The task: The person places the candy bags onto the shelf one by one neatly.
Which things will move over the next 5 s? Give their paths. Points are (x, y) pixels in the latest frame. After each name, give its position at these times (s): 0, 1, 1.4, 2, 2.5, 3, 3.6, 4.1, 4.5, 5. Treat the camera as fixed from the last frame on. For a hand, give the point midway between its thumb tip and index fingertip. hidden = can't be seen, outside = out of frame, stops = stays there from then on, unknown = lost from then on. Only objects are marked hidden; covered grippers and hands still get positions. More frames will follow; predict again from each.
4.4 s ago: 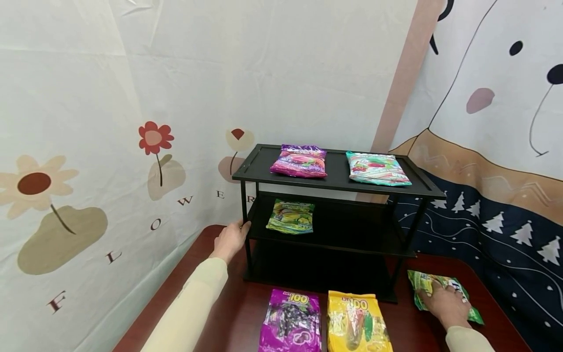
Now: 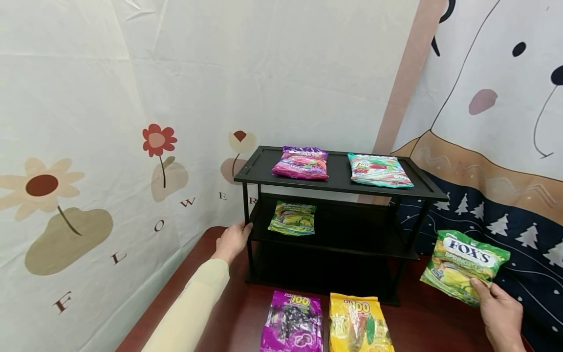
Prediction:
green Fox's candy bag: (464, 267) (441, 253) (422, 251) (401, 245) (387, 244) (377, 242) (376, 243) (378, 242) (375, 235) (375, 234)
right hand: (470, 274) (445, 265) (427, 262) (407, 254) (393, 250) (387, 239) (373, 252) (371, 261) (367, 254) (367, 261)

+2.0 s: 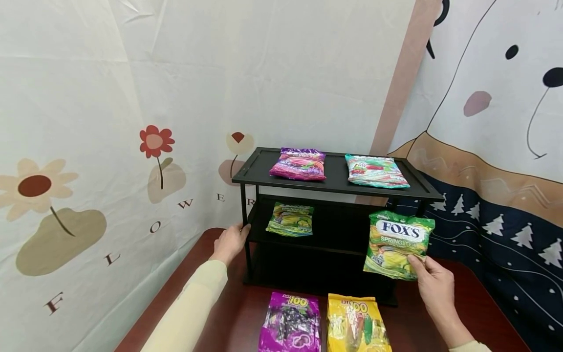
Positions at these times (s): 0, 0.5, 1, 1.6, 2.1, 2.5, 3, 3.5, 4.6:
green Fox's candy bag: (398, 245) (384, 244) (374, 243) (373, 243) (375, 243) (372, 235) (372, 235) (370, 231) (368, 228)
right hand: (404, 254) (390, 250) (384, 240) (370, 253) (368, 261) (364, 254) (364, 261) stops

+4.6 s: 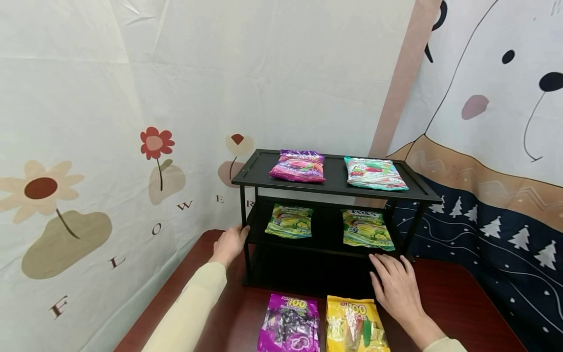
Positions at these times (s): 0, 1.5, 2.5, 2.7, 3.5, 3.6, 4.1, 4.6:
yellow Lot 100 candy bag: (356, 330) (357, 329) (357, 329) (358, 328) (363, 322) (364, 317) (365, 301) (364, 303)
right hand: (364, 264) (366, 328) (364, 333) (365, 332) (370, 314) (371, 308) (374, 289) (378, 288)

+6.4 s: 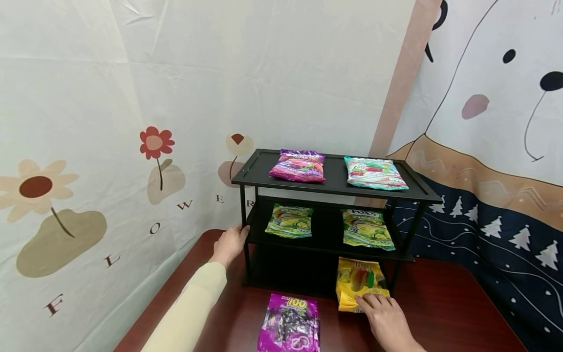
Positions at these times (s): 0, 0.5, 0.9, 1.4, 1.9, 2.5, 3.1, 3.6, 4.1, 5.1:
yellow Lot 100 candy bag: (362, 286) (363, 285) (363, 285) (362, 281) (361, 275) stops
right hand: (351, 304) (351, 317) (351, 329) (351, 324) (345, 313) (343, 310) (359, 291) (394, 280) (404, 249) (395, 245)

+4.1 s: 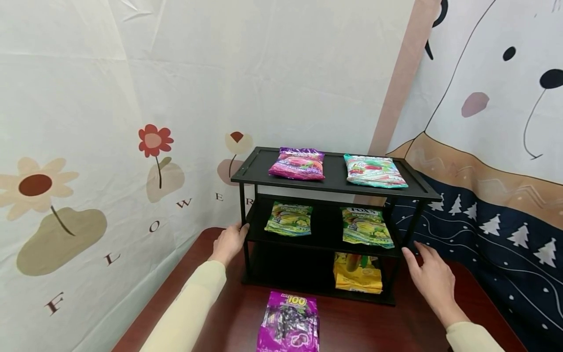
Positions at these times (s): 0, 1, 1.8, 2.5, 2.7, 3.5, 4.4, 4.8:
purple Lot 100 candy bag: (289, 325) (289, 325) (289, 325) (289, 325) (290, 324) (290, 323) (286, 299) (286, 290)
left hand: (237, 224) (237, 223) (222, 252) (256, 307) (264, 313) (269, 323) (265, 283) (264, 273)

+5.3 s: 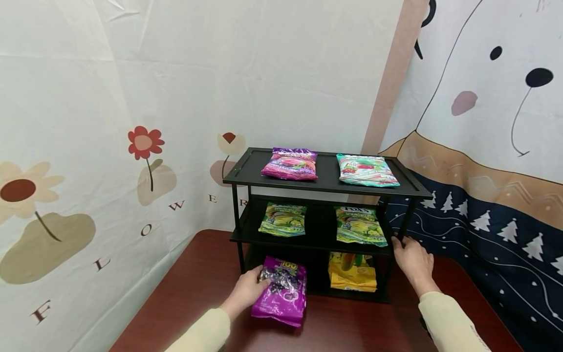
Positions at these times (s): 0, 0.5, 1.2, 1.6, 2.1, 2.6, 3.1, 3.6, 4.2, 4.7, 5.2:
purple Lot 100 candy bag: (281, 289) (281, 290) (281, 287) (283, 278) (283, 274) (284, 274) (283, 274) (284, 270) (282, 264) (284, 261) (284, 258)
left hand: (258, 273) (276, 294) (275, 308) (277, 294) (278, 293) (281, 308) (282, 316) (281, 312) (280, 304) (277, 304) (277, 301)

